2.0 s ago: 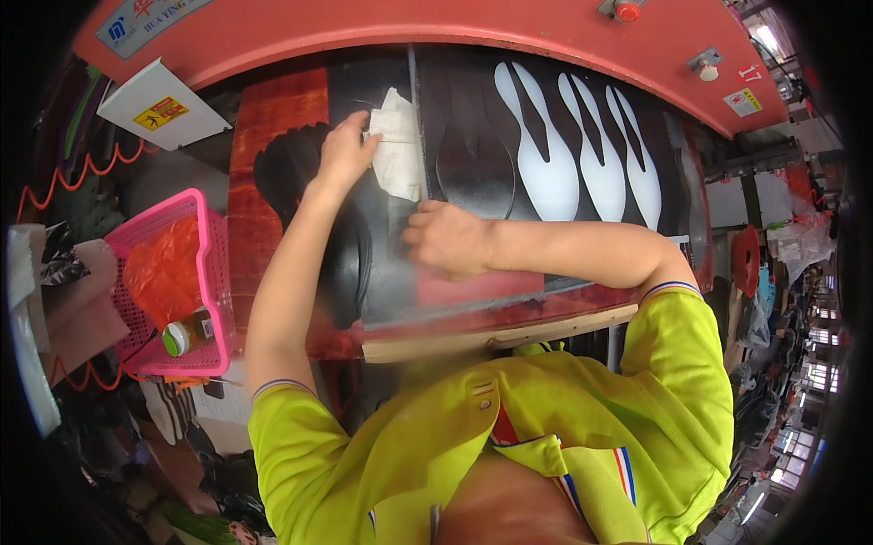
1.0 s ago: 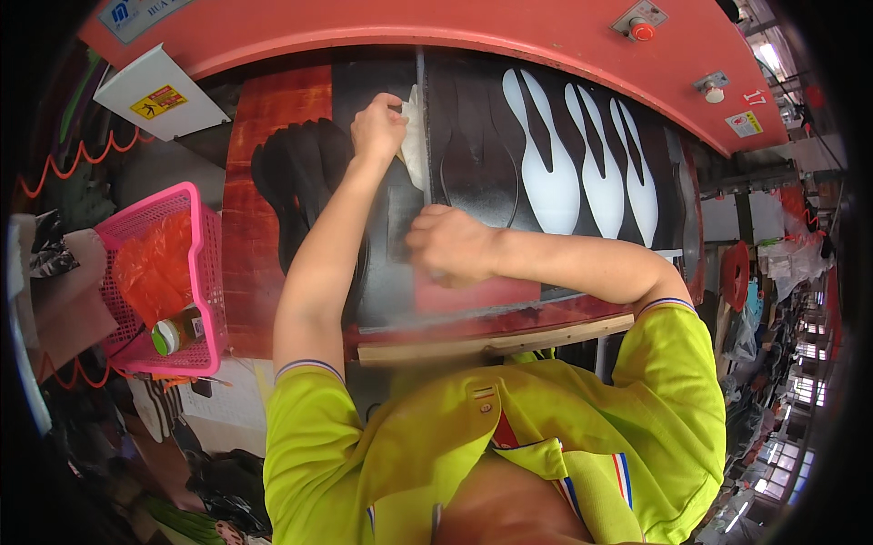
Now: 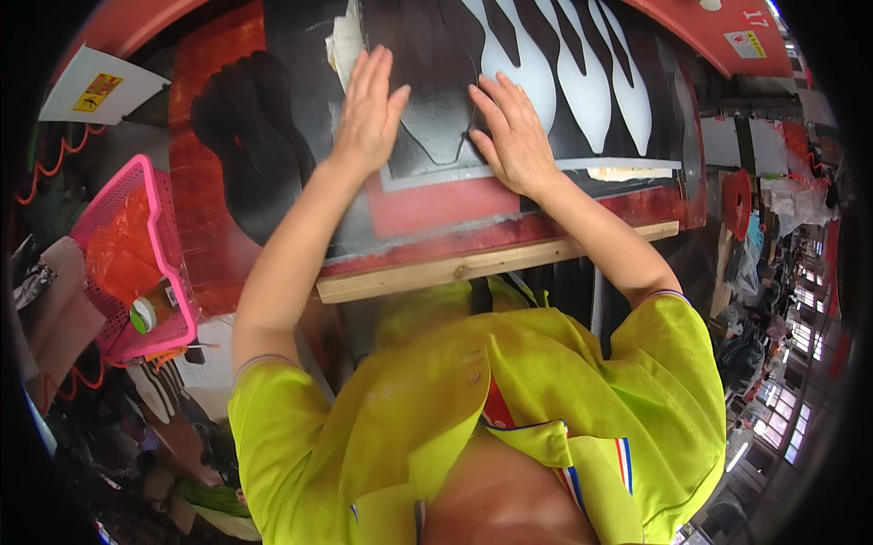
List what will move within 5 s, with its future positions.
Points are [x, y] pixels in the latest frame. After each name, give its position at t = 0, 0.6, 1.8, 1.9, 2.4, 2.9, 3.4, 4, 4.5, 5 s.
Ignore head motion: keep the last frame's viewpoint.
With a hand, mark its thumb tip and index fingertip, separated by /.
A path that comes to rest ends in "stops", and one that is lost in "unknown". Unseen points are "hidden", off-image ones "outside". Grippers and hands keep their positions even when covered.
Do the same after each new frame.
large black rubber sheet: [546, 68] [548, 72] [543, 47] [543, 47] [543, 47] [543, 47] [554, 54] [555, 165] [555, 165] [654, 101]
black slotted sole cutout: [436, 89] [436, 89] [412, 71] [410, 76] [426, 76] [423, 95] [501, 172] [398, 104] [263, 165] [282, 159]
left hand: [406, 88]/[384, 48] [350, 176]/[339, 159] [390, 44]/[371, 29] [386, 33]/[355, 18] outside outside [379, 2]/[365, 3] [354, 241]/[299, 208] [256, 203]/[217, 200] [451, 186]/[447, 150]
right hand: [478, 128]/[479, 87] [480, 138]/[471, 106] [423, 3]/outside outside outside [420, 56]/[403, 42] [516, 265]/[496, 242] outside [478, 143]/[465, 129] [625, 173]/[641, 155]

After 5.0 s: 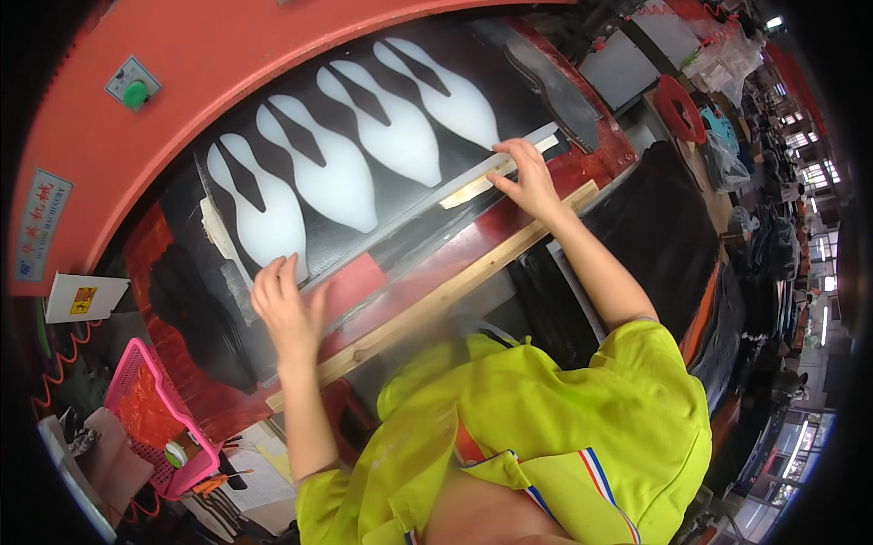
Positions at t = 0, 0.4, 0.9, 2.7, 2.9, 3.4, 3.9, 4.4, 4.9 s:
large black rubber sheet: [348, 136] [420, 111] [560, 121] [461, 134] [462, 128] [469, 126] [504, 94] [403, 149] [379, 181]
left hand: [322, 290]/[298, 267] [274, 264]/[260, 266] [324, 389]/[314, 384] [253, 298]/[231, 294] [242, 308]/[230, 299] [240, 307]/[225, 300] [263, 302]/[239, 296] [252, 313]/[231, 307] [266, 301]/[243, 298]
right hand: [490, 177]/[495, 149] [496, 159]/[493, 135] [574, 212]/[571, 190] [538, 143]/[550, 122] [534, 138]/[546, 121] [530, 145]/[541, 129] [525, 150]/[537, 135] [551, 142]/[558, 96] [593, 105]/[569, 82]

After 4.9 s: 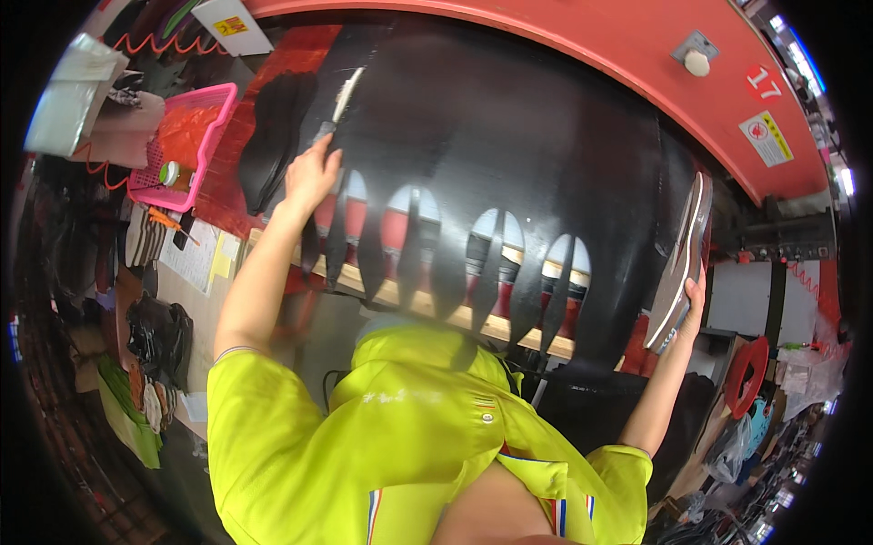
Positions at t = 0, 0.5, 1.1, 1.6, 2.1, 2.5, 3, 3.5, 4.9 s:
large black rubber sheet: [484, 150] [402, 125] stops
sole-shaped cutting die: [682, 259] [479, 138] [415, 100] [413, 110] [416, 90] [432, 45] hidden hidden [493, 126]
red sliding press table: [402, 252] [402, 252] [402, 252] [402, 252] [402, 252] [402, 252] [476, 103] [477, 77] [384, 240]
left hand: [338, 153]/[327, 136] [351, 174]/[343, 136] [366, 176]/[355, 137] [366, 178]/[357, 137] [368, 163]/[358, 127] [363, 70]/[361, 50] outside [409, 70]/[396, 50] [365, 148]/[356, 120]
right hand: [691, 280]/[692, 249] [480, 152]/[490, 119] [385, 123]/[423, 83] [384, 138]/[419, 87] [387, 122]/[427, 75] [454, 94]/[481, 70] [500, 134]/[518, 113] [505, 118]/[521, 98] [453, 138]/[496, 101]

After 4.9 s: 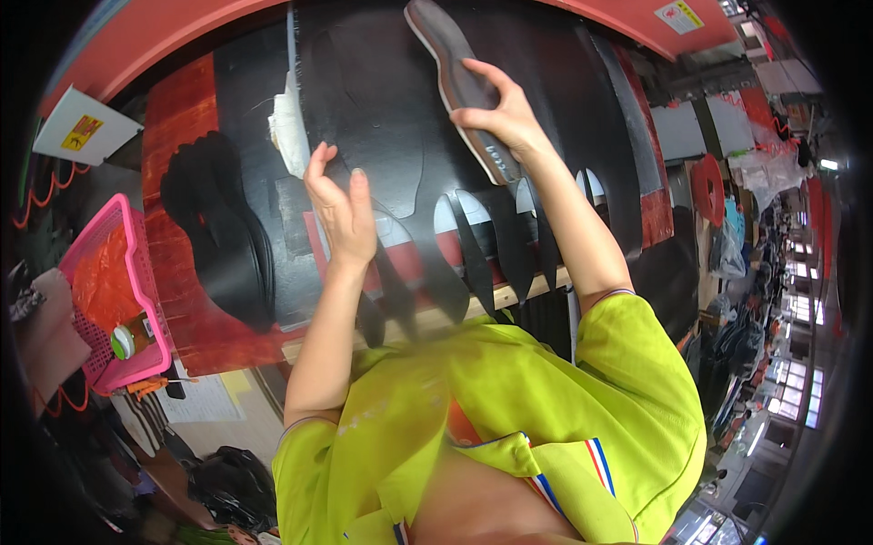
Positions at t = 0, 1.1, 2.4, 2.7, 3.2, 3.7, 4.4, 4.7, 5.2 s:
sole-shaped cutting die: [464, 89] [422, 10] [418, 57] [504, 91] [512, 89] [499, 34] stops
red sliding press table: [443, 256] [427, 85] [499, 240] [499, 240] [499, 240] [493, 147] [474, 49] [484, 49] [536, 225]
left hand: [360, 174]/[322, 147] [430, 122]/[425, 107] [402, 98]/[371, 70] [447, 158]/[430, 124] [535, 207]/[532, 197] [514, 143]/[507, 141] [479, 85]/[473, 71] [472, 89]/[470, 80] [488, 121]/[483, 91]
right hand: [451, 119]/[463, 63] outside [414, 117]/[439, 52] [543, 103]/[515, 72] [518, 150]/[525, 96] [524, 46]/[539, 24] [519, 84]/[525, 79] [517, 91]/[526, 83] [496, 90]/[517, 43]

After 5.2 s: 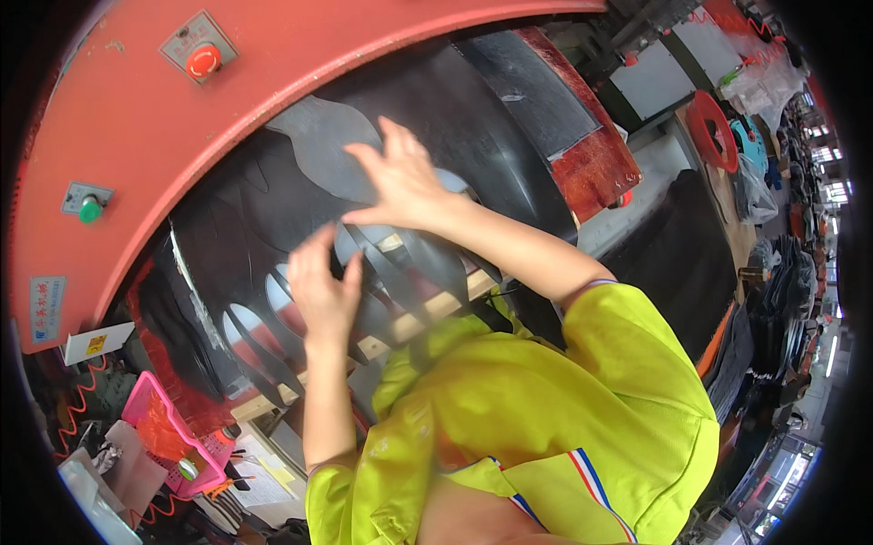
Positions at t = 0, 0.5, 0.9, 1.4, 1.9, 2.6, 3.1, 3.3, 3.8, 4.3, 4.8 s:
large black rubber sheet: [368, 204] [368, 204] [368, 204] [368, 204] [368, 204] [347, 134] [369, 222] [369, 222] [369, 222] [412, 257] [419, 251]
sole-shaped cutting die: [327, 143] [419, 202] [441, 180] [395, 78] [395, 78] [395, 78] [415, 140] [444, 183] [603, 187] stops
red sliding press table: [382, 279] [382, 279] [382, 279] [371, 286] [332, 187] [345, 200] [384, 316] [426, 336] stops
left hand: [356, 258]/[333, 235] [389, 308]/[355, 281] [389, 304]/[360, 276] [352, 251]/[341, 241] [336, 190]/[328, 193] [358, 227]/[343, 229] [416, 332]/[433, 315] [450, 355]/[468, 342] [472, 374]/[477, 367] [517, 396]/[509, 338] [559, 331]/[578, 280]
right hand: [352, 217]/[351, 144] [437, 225]/[420, 156] [480, 226]/[463, 166] [423, 113]/[428, 69] [431, 23]/[432, 33] [480, 136]/[500, 108] [427, 182]/[426, 112] [459, 196]/[444, 132] [593, 193]/[601, 159] [607, 258]/[589, 261] [595, 287]/[565, 251]

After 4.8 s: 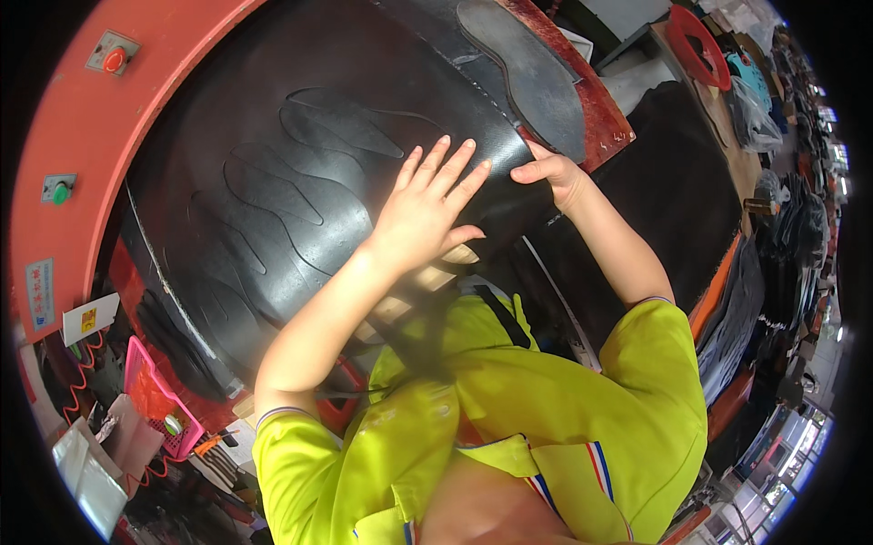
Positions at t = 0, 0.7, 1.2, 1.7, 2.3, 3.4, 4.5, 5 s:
large black rubber sheet: [334, 170] [325, 170] [315, 191] [303, 151] [306, 148] [287, 170] [259, 175] [268, 157]
bunch of black sole cutouts: [375, 139] [372, 140] [66, 246] [278, 234] [248, 279] [207, 314] [92, 379] [174, 348]
left hand: [478, 233]/[485, 165] [395, 144]/[386, 155] [47, 356]/[31, 279] [342, 255]/[339, 239] [332, 345]/[318, 318] [281, 366]/[272, 355] [103, 412]/[93, 403] [218, 388]/[206, 378]
right hand: [514, 174]/[480, 141] [492, 191]/[500, 169] [400, 241]/[394, 242] [399, 238]/[393, 243] [325, 304]/[323, 308] [271, 344]/[272, 347] [270, 324]/[264, 335] [276, 345]/[267, 336]

